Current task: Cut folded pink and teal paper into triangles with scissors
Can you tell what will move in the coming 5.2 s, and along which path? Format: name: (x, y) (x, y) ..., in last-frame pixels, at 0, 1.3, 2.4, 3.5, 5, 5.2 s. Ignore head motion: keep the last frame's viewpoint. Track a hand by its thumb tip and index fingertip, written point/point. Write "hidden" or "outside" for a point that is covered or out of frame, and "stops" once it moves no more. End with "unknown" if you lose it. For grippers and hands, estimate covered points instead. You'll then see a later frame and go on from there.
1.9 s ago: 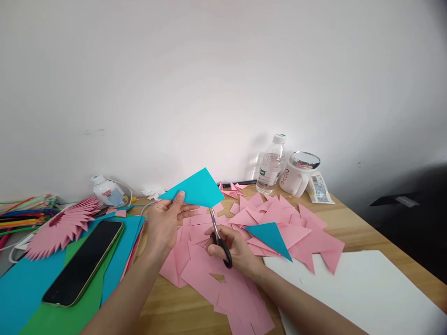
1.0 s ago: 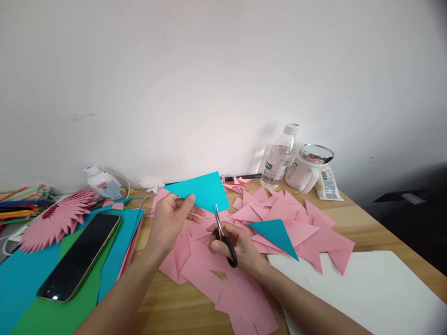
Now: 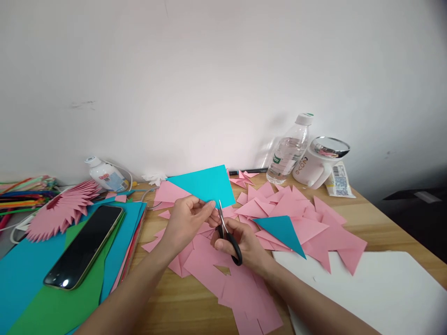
folded teal paper triangle: (206, 185) (206, 186) (205, 188) (207, 191) (210, 198) (210, 198)
right hand: (215, 249)/(219, 240) (213, 247)/(225, 244) (212, 246)/(218, 239) (214, 242)/(219, 239) (213, 244)/(225, 237) (213, 244)/(228, 239)

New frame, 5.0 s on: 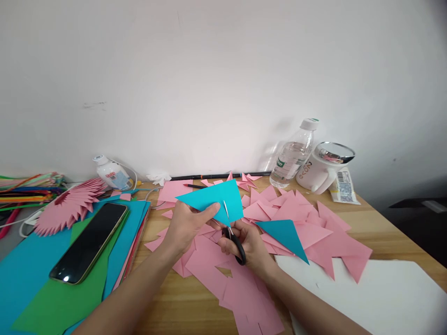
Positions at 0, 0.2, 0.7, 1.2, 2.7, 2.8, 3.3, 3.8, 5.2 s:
black-handled scissors: (231, 233) (231, 233) (230, 233) (233, 233) (235, 232) (235, 232) (236, 232) (236, 232) (216, 279)
folded teal paper triangle: (214, 199) (214, 199) (213, 202) (214, 207) (217, 210) (217, 211) (218, 212) (219, 213) (264, 205)
left hand: (220, 205)/(218, 215) (221, 205)/(218, 215) (217, 202)/(210, 213) (222, 205)/(219, 219) (225, 209)/(223, 224) (226, 210)/(225, 225) (223, 206)/(222, 224) (224, 209)/(221, 223) (274, 208)/(269, 208)
right hand: (216, 245)/(228, 238) (216, 244)/(232, 240) (217, 250)/(224, 238) (217, 247)/(225, 238) (218, 244)/(232, 232) (219, 244)/(234, 230) (219, 242)/(232, 231) (218, 244)/(225, 225) (214, 312)/(209, 293)

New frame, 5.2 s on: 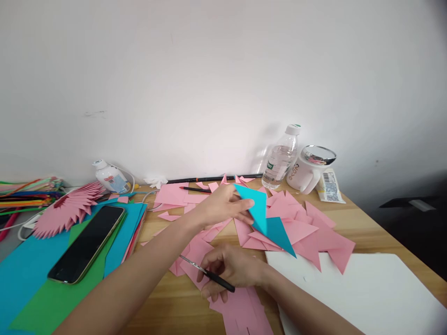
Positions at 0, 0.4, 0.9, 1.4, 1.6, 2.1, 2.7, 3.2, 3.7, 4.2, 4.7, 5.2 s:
black-handled scissors: (208, 274) (212, 249) (218, 237) (239, 223) (242, 222) (245, 213) (218, 233) (219, 231) (220, 229) (222, 228) (219, 232) (219, 232)
folded teal paper triangle: (255, 205) (296, 233) stops
folded pink paper triangle: (178, 263) (178, 263) (168, 250) (198, 219) (203, 214) (199, 183) (201, 182) (195, 185) (196, 185) (198, 186) (200, 188) (202, 188)
left hand: (258, 205)/(255, 205) (189, 217)/(188, 214) (163, 245)/(156, 241) (190, 230)/(184, 234) (188, 223)/(192, 206) (206, 197)/(209, 206) (208, 198)/(204, 206) (211, 202)/(211, 210) (214, 205)/(214, 214) (211, 204)/(211, 210) stops
right hand: (204, 303)/(202, 287) (205, 265)/(208, 263) (212, 242)/(211, 247) (229, 219)/(226, 215) (229, 215)/(239, 217) (234, 211)/(234, 206) (209, 244)/(204, 231) (210, 244)/(204, 229) (210, 241)/(211, 237) (210, 237)/(211, 233) (209, 244)/(205, 232) (209, 244)/(204, 232)

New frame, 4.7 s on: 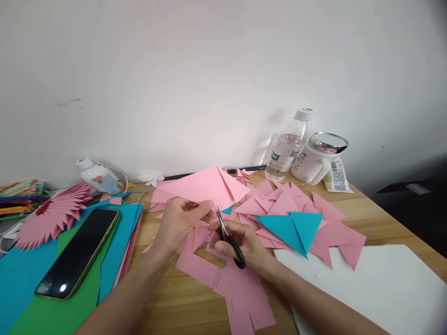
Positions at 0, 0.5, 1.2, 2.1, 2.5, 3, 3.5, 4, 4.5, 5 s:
folded pink paper triangle: (201, 188) (203, 188) (205, 188) (201, 189) (205, 189) (204, 189) (204, 189) (208, 195) stops
right hand: (216, 252)/(209, 236) (216, 253)/(209, 236) (216, 253)/(208, 237) (214, 249)/(210, 239) (215, 249)/(212, 238) (214, 248)/(213, 240) (214, 244)/(214, 240) (214, 250)/(220, 241) (214, 248)/(217, 237) (215, 246)/(214, 235)

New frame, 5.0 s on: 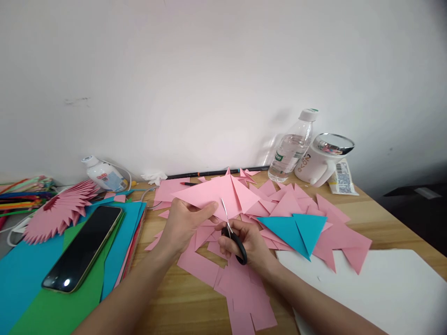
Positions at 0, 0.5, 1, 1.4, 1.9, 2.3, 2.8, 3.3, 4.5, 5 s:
folded pink paper triangle: (211, 195) (210, 194) (212, 200) (211, 200) (212, 200) (212, 200) (205, 200) (210, 202) (216, 212) (216, 212)
pink paper offcut: hidden hidden (245, 198) (246, 198) (243, 198) (242, 197) (225, 192) (230, 199) (236, 201) (236, 201)
left hand: (218, 204)/(218, 209) (218, 203)/(216, 205) (216, 202)/(216, 204) (215, 202)/(216, 204) (217, 203)/(217, 200) (217, 201)/(216, 201) (208, 194)/(209, 205) (213, 198)/(212, 207) (223, 205)/(224, 222) (224, 206)/(224, 221)
right hand: (217, 244)/(216, 234) (217, 242)/(221, 239) (218, 249)/(222, 230) (219, 242)/(223, 230) (218, 243)/(229, 235) (218, 240)/(231, 234) (219, 247)/(226, 236) (221, 249)/(226, 240) (219, 245)/(224, 231) (218, 240)/(224, 233)

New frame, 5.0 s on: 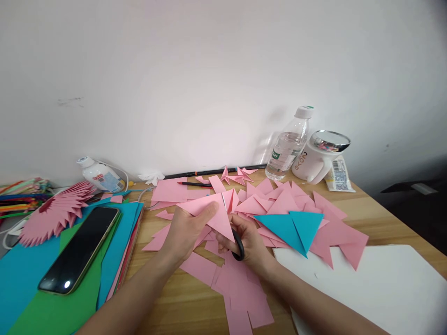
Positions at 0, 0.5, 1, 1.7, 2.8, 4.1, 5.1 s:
black-handled scissors: (233, 232) (231, 227) (224, 252) (215, 251) (222, 229) stops
folded pink paper triangle: (213, 211) (212, 213) (269, 208) (304, 219) stops
folded pink paper sheet: hidden hidden hidden hidden (192, 178) (204, 183) (200, 183)
left hand: (220, 205)/(220, 220) (218, 209)/(217, 217) (285, 207)/(269, 207) unknown
right hand: (213, 240)/(220, 232) (216, 234)/(222, 235) (207, 263)/(209, 254) (206, 266)/(203, 259) (210, 245)/(213, 231) (213, 246)/(210, 229) (212, 241)/(221, 239)

